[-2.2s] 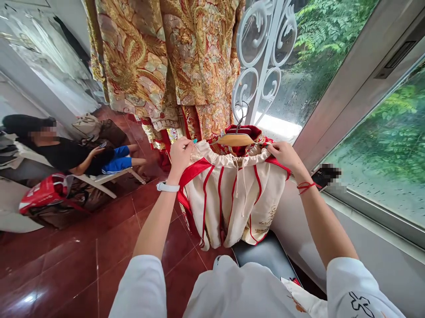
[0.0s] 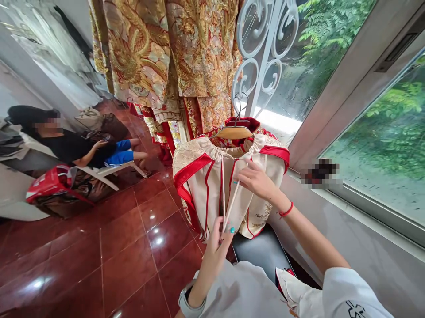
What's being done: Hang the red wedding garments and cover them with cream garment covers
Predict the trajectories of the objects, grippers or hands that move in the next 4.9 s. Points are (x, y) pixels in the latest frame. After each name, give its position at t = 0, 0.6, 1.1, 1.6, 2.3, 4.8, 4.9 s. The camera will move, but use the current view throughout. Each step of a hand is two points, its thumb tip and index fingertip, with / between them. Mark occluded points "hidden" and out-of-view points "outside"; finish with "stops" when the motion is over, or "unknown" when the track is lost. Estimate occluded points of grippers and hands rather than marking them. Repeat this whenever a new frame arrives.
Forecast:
left hand: (235, 225)/(234, 228) (211, 199)/(222, 206) (238, 162)/(243, 162) (235, 159)/(243, 158) (237, 169)/(242, 169) unknown
right hand: (236, 178)/(231, 179) (231, 179)/(236, 177) (244, 173)/(238, 178) (238, 176)/(236, 181) (236, 180)/(233, 182) (236, 162)/(235, 165) (240, 161)/(238, 167)

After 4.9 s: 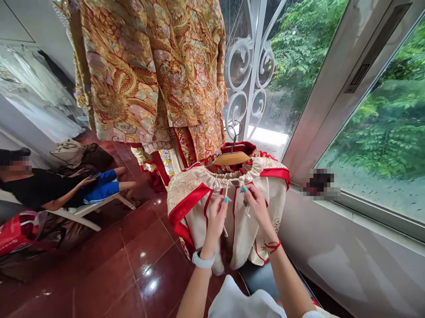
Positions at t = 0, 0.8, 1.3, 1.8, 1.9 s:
cream drawstring skirt with red trim: (231, 209) (236, 210) (237, 211) (242, 212) (243, 212)
left hand: (227, 199)/(227, 204) (227, 193)/(225, 180) (232, 185)/(240, 178) (214, 188)/(218, 190) (215, 187)/(218, 189)
right hand: (243, 189)/(241, 194) (259, 177)/(253, 178) (234, 185)/(230, 187) (257, 175)/(255, 177) (258, 177)/(255, 179)

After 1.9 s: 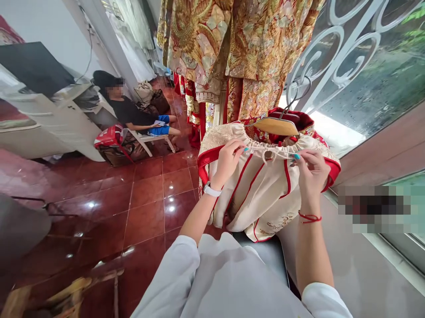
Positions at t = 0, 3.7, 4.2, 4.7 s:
cream drawstring skirt with red trim: (260, 184) (267, 179) stops
cream gold-embroidered jacket with red trim: hidden (298, 247) (267, 240) (277, 243)
left hand: (245, 147)/(247, 151) (251, 219)/(247, 199) (231, 221)/(232, 215) (227, 250)/(233, 242)
right hand: (296, 155)/(291, 157) (365, 267)/(360, 248) (301, 251)/(293, 242) (313, 239)/(315, 230)

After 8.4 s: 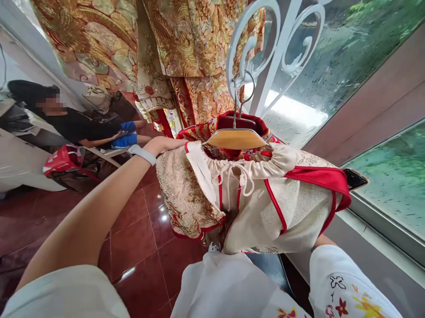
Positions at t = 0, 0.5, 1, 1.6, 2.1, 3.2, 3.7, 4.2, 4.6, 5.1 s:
cream gold-embroidered jacket with red trim: hidden (207, 190) (205, 193) (204, 189) (199, 172) (204, 176) (201, 174) (217, 177) (220, 172) (232, 175)

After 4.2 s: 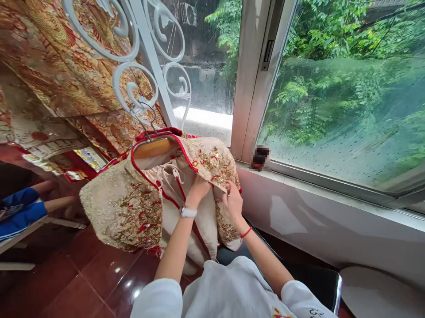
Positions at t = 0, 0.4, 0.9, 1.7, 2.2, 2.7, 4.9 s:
cream gold-embroidered jacket with red trim: (163, 194) (165, 189) (177, 186) (192, 181) (191, 185) (190, 190) (185, 190)
left hand: (205, 182)/(209, 175) (145, 205)/(136, 200) (170, 193)/(177, 186) (151, 244)/(150, 243) unknown
right hand: (226, 192)/(224, 182) (216, 182)/(217, 185) (190, 191)/(190, 195) (232, 196)/(233, 199) unknown

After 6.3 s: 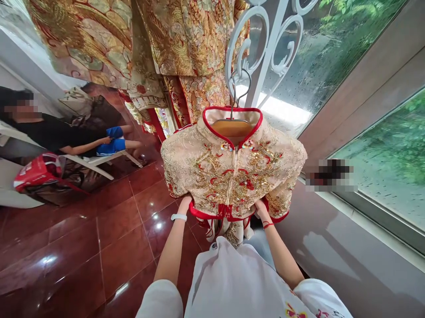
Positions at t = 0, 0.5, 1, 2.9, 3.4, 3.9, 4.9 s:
cream gold-embroidered jacket with red trim: hidden (231, 175) (226, 169) (230, 172) (217, 177) (231, 174) (230, 172)

